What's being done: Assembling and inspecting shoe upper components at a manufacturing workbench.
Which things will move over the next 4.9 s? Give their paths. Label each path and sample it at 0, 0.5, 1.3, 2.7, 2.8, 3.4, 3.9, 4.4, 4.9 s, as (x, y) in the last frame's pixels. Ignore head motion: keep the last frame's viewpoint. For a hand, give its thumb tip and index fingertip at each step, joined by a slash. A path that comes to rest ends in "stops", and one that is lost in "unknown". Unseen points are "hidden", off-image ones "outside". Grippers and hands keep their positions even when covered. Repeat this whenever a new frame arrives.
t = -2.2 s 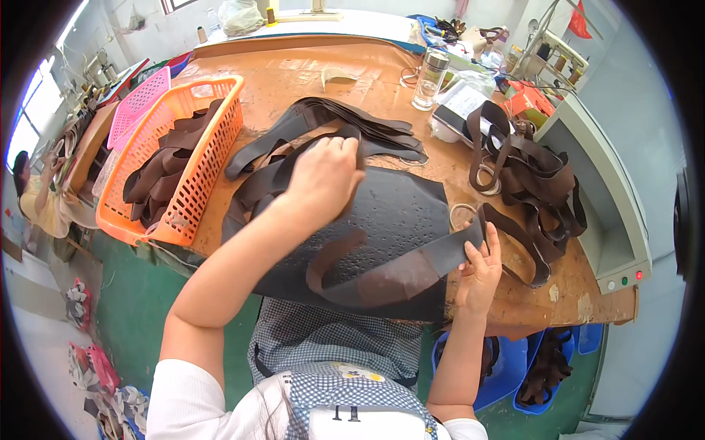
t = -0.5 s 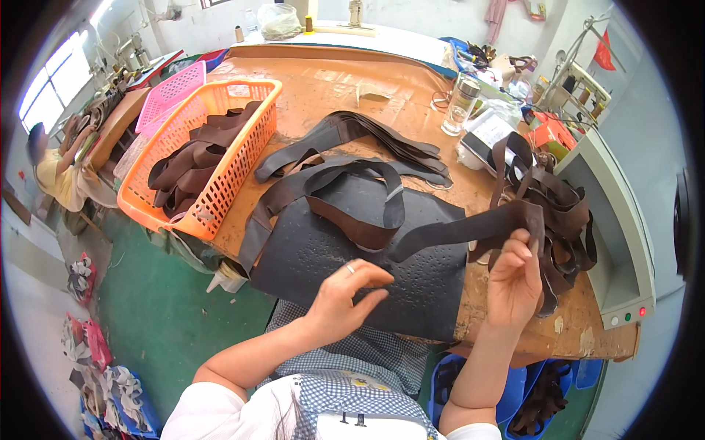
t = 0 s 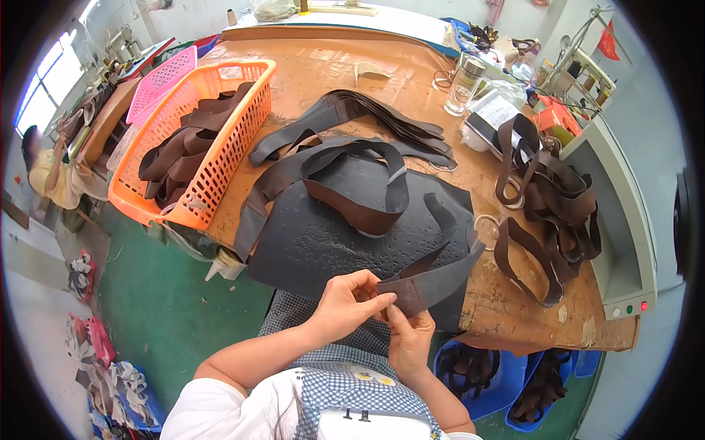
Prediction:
brown and grey leather strip: (421, 289) (424, 282) (388, 283) (348, 318) (348, 317) (347, 318) (349, 316) (342, 321) (338, 318)
brown leather loop band: (363, 217) (363, 217) (397, 168) (384, 277) (386, 277) (384, 278) (389, 279) (386, 282) (377, 270)
left hand: (391, 298)/(384, 295) (388, 289)/(389, 287) (376, 165)/(379, 154) (356, 280)/(363, 262) (356, 280)/(363, 262) (353, 280)/(361, 264) (349, 281)/(350, 272) (347, 292)/(348, 279) (345, 297)/(347, 285)
right hand: (389, 306)/(393, 293) (396, 301)/(400, 287) (419, 264)/(417, 244) (383, 283)/(379, 265) (383, 283)/(379, 265) (382, 284)/(378, 264) (380, 284)/(401, 267) (406, 295)/(399, 256) (376, 273)/(381, 257)

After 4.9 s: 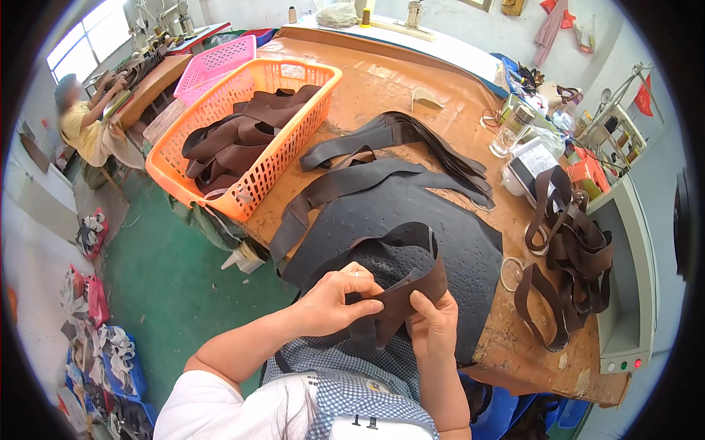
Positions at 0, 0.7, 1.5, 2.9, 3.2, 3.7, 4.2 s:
brown and grey leather strip: (368, 332) (381, 331) (365, 317) (340, 266) stops
brown leather loop band: (410, 291) (433, 268) (417, 288) (416, 280) (419, 282) (418, 286) (411, 289)
left hand: (379, 313)/(382, 302) (406, 283)/(409, 264) (388, 300)/(402, 278) (389, 315)/(393, 298) (389, 315)/(393, 301) (388, 320)/(390, 307) (388, 315)/(387, 304)
right hand: (412, 295)/(418, 281) (448, 279)/(452, 245) (427, 285)/(435, 274) (413, 299)/(422, 293) (416, 299)/(424, 294) (412, 300)/(419, 295) (408, 300)/(414, 295)

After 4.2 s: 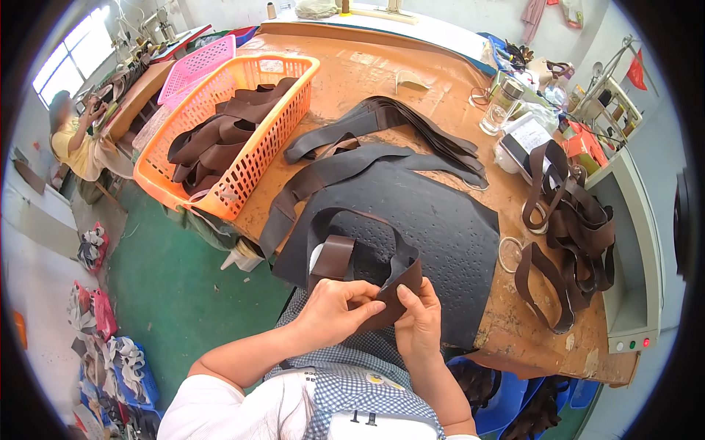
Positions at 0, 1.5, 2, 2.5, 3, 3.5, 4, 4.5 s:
brown and grey leather strip: (334, 257) (345, 265) (345, 266) (348, 273) (345, 274) hidden hidden hidden
brown leather loop band: (403, 277) (412, 271) (413, 272) (403, 278) (396, 278) (381, 269) (392, 236) (406, 252)
left hand: (381, 305)/(380, 294) (379, 303)/(376, 298) (379, 306)/(376, 303) (380, 300)/(376, 295) (384, 302)/(384, 287) (386, 299)/(383, 290) (362, 294)/(370, 283) (364, 277)/(358, 265)
right hand: (401, 288)/(407, 283) (412, 288)/(417, 274) (407, 290)/(415, 272) (410, 287)/(415, 280) (407, 287)/(408, 280) (401, 265)/(419, 243) (475, 210)/(477, 193) (405, 307)/(411, 292)

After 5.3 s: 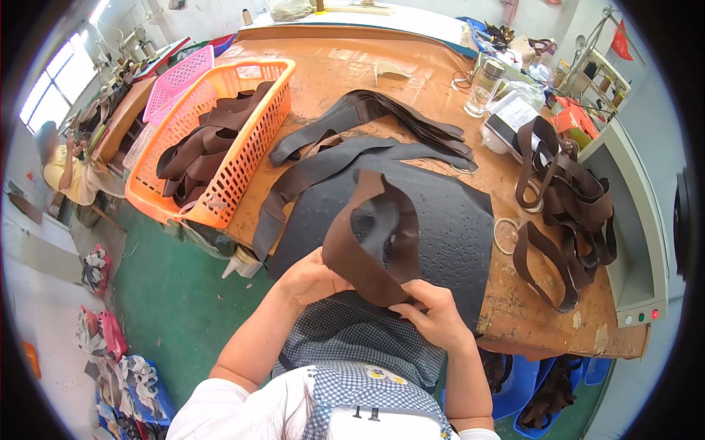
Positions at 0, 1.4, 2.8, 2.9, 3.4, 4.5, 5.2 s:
brown leather loop band: (369, 247) (346, 249) (361, 250) (358, 251) (363, 259) (368, 281) (367, 284)
left hand: (340, 265)/(360, 248) (359, 287)/(352, 271) (357, 274)/(361, 255) (357, 272)/(359, 255) (369, 288)/(371, 269) (354, 272)/(352, 264) (354, 278)/(350, 272)
right hand: (391, 309)/(396, 296) (364, 314)/(377, 303) (373, 301)/(375, 292) (374, 302)/(376, 294) (381, 289)/(379, 278) (372, 302)/(377, 281) (369, 295)/(374, 298)

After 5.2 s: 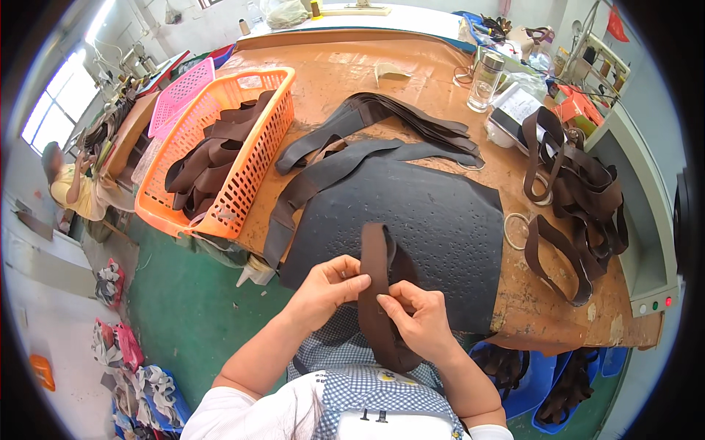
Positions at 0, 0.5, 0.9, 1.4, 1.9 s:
brown leather loop band: (379, 288) (374, 289) (372, 291) (371, 296) (368, 298)
right hand: (381, 299)/(386, 302) (378, 299)/(380, 303) (375, 303)/(380, 310) (377, 291)/(373, 299) (373, 304)/(386, 281)

